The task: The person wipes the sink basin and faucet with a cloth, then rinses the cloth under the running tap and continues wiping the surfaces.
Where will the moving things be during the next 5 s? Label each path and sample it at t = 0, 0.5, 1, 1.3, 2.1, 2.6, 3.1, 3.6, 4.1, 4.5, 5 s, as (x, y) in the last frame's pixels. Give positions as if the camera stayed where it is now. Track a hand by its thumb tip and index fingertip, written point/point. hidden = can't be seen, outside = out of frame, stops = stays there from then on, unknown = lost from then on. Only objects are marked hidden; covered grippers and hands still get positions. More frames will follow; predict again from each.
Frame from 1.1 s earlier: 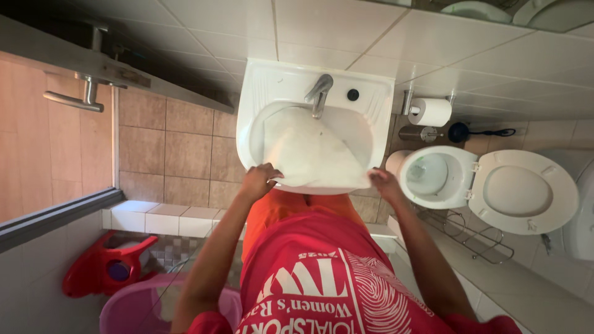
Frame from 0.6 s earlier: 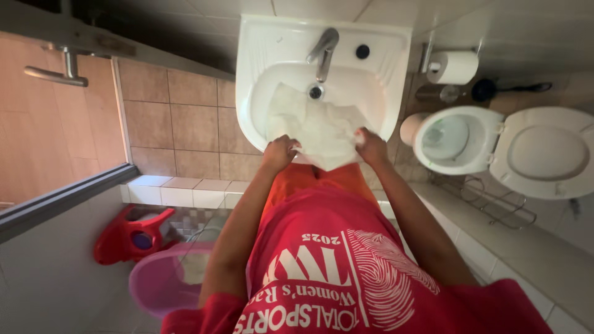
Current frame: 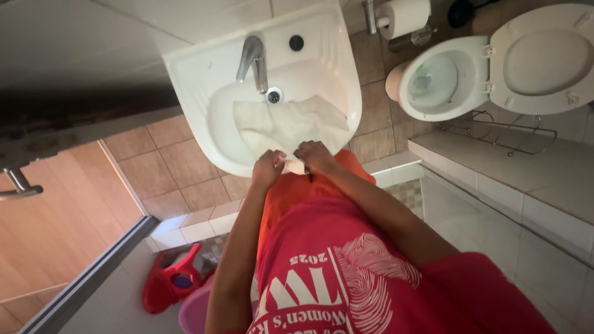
white cloth: (288, 128) (307, 120) (286, 132) (323, 114) (330, 92) (346, 91) (339, 47) (346, 89) (341, 116) (291, 151) (349, 126)
left hand: (283, 162)/(284, 156) (277, 163)/(278, 156) (273, 162)/(275, 154) (268, 163)/(269, 156) (259, 165)/(261, 155) (310, 128)/(309, 109) (314, 49)/(316, 39) (329, 64)/(329, 49) (326, 120)/(330, 110) (318, 133)/(322, 124) (299, 94)/(305, 78)
right hand: (306, 165)/(297, 152) (317, 152)/(309, 141) (284, 167)/(276, 156) (338, 137)/(328, 121) (345, 94)/(336, 89) (349, 117)/(355, 96) (337, 69)/(340, 47) (361, 79)/(359, 68) (343, 112)/(355, 96) (280, 188)/(287, 175) (341, 133)/(347, 130)

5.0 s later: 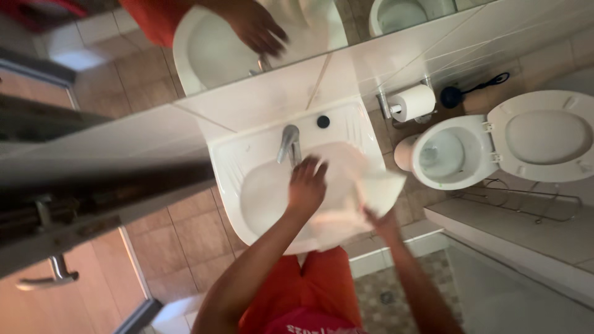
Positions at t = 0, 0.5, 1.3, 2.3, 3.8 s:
white cloth: (367, 199) (352, 136) (328, 148) (354, 220) (324, 235)
left hand: (318, 177)/(323, 163) (322, 127)/(323, 118) (316, 132)/(311, 123) (358, 222)/(358, 199) (332, 248)/(336, 228)
right hand: (360, 207)/(365, 203) (330, 137)/(337, 128) (311, 152)/(312, 135) (346, 234)/(345, 223) (436, 299)/(430, 293)

